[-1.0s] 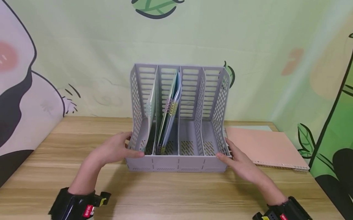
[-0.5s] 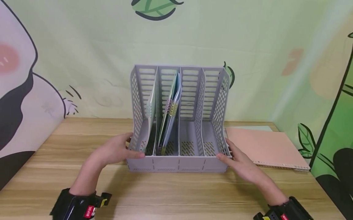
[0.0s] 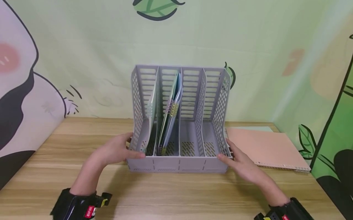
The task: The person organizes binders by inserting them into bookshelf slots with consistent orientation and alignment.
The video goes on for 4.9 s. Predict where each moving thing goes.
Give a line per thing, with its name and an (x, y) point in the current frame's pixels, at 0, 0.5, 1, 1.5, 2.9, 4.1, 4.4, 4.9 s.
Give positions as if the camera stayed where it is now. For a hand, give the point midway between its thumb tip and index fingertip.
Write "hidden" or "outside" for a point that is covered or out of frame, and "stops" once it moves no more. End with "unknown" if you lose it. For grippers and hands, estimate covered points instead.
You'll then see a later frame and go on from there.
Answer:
right hand: (216, 142) (216, 143) (220, 140) (223, 139) (228, 150) (232, 154) stops

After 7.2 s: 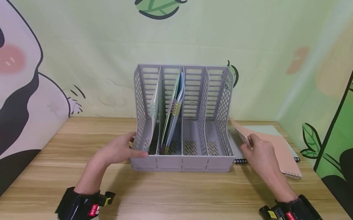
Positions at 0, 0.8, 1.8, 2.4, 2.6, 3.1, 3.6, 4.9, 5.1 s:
pink spiral notebook: (268, 141) (253, 134) (252, 124) (255, 121) (255, 120) (257, 117) (261, 117) (265, 118) (265, 118)
right hand: (239, 142) (243, 135) (250, 128) (255, 125) (256, 124) (262, 122) (267, 121) (278, 118) (279, 117)

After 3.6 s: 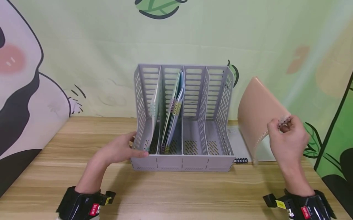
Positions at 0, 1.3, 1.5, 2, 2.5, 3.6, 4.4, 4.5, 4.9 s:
right hand: (267, 120) (278, 118) (279, 117) (277, 118) (270, 121) (270, 121) (270, 122) stops

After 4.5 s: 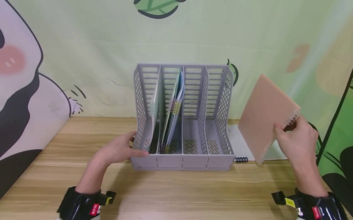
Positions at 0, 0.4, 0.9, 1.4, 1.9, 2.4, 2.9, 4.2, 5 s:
pink spiral notebook: (265, 117) (264, 117) (265, 117) (266, 116) (264, 117) (265, 115) (264, 112) (271, 107) (274, 101)
right hand: (271, 122) (271, 123) (272, 123) (275, 123) (275, 123) (278, 122) (280, 122) (289, 120) (301, 115)

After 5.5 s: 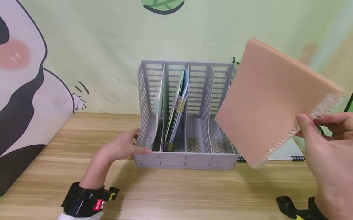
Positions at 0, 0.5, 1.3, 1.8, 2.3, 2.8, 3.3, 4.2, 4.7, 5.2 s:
pink spiral notebook: (271, 100) (256, 97) (231, 94) (218, 92) (207, 94) (201, 98) (200, 100) (199, 107) (199, 109) (197, 113)
right hand: (293, 117) (279, 115) (248, 102) (233, 97) (221, 96) (210, 100) (205, 98) (200, 103) (199, 108) (196, 112)

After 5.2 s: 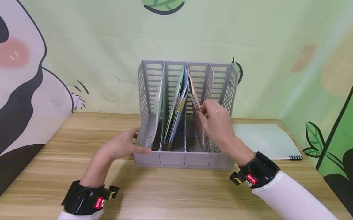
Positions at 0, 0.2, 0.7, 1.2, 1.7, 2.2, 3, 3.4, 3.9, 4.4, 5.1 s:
right hand: (196, 112) (194, 115) (191, 116) (189, 117) (195, 117) (210, 112) (230, 114) (237, 125) (242, 145) (240, 150) (237, 150)

